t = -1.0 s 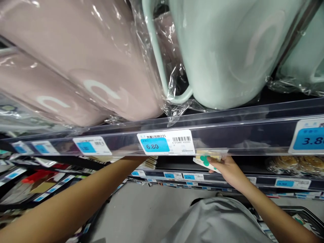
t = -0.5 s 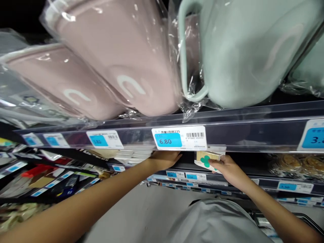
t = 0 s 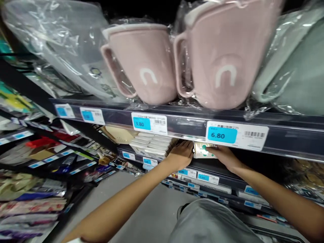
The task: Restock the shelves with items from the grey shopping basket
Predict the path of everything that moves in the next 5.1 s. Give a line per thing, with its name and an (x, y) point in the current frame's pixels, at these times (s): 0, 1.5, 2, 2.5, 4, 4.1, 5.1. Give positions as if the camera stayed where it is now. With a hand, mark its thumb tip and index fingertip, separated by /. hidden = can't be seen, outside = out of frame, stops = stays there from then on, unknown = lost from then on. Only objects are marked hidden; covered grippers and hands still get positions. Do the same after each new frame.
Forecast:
cotton swab pack with green clover label: (205, 150) (186, 130) (189, 132) (191, 133) (185, 134) (185, 134) hidden
left hand: (190, 152)/(192, 149) (194, 153)/(195, 139) (196, 154)/(196, 139) (197, 153)/(196, 138) (196, 154)/(194, 141) stops
right hand: (205, 147)/(207, 149) (187, 135)/(198, 133) unknown

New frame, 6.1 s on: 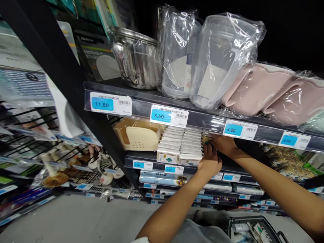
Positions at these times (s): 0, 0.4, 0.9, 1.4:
left hand: (218, 157)/(213, 146) (217, 157)/(214, 150) (220, 163)/(217, 156) (221, 167)/(219, 158)

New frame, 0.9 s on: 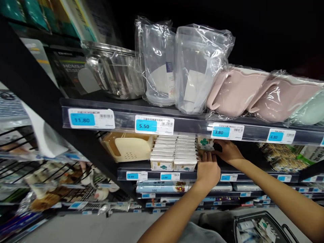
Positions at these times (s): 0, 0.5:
right hand: (214, 150)/(213, 142) (223, 166)/(223, 162)

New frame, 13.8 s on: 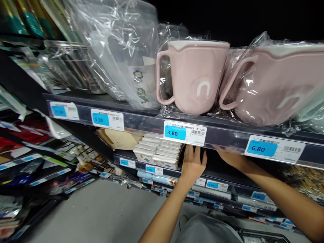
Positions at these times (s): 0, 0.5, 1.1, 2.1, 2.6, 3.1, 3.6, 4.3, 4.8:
cotton swab pack with white hang tab: hidden hidden hidden outside outside outside outside outside (206, 153)
left hand: (203, 152)/(202, 142) (218, 170)/(222, 165) outside outside outside outside outside outside (200, 175)/(199, 161)
right hand: (212, 146)/(211, 141) (245, 198)/(240, 200) outside outside unknown

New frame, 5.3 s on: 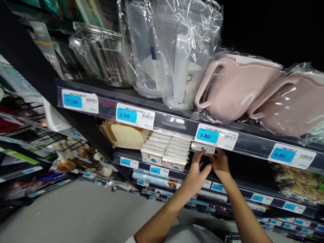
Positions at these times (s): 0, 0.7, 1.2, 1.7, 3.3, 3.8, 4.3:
left hand: (209, 164)/(206, 151) (209, 158)/(206, 147) (208, 160)/(206, 151) (232, 186)/(228, 173) unknown
right hand: (209, 152)/(209, 150) (209, 151)/(212, 151) (208, 151)/(213, 151) (224, 162)/(227, 158) outside unknown

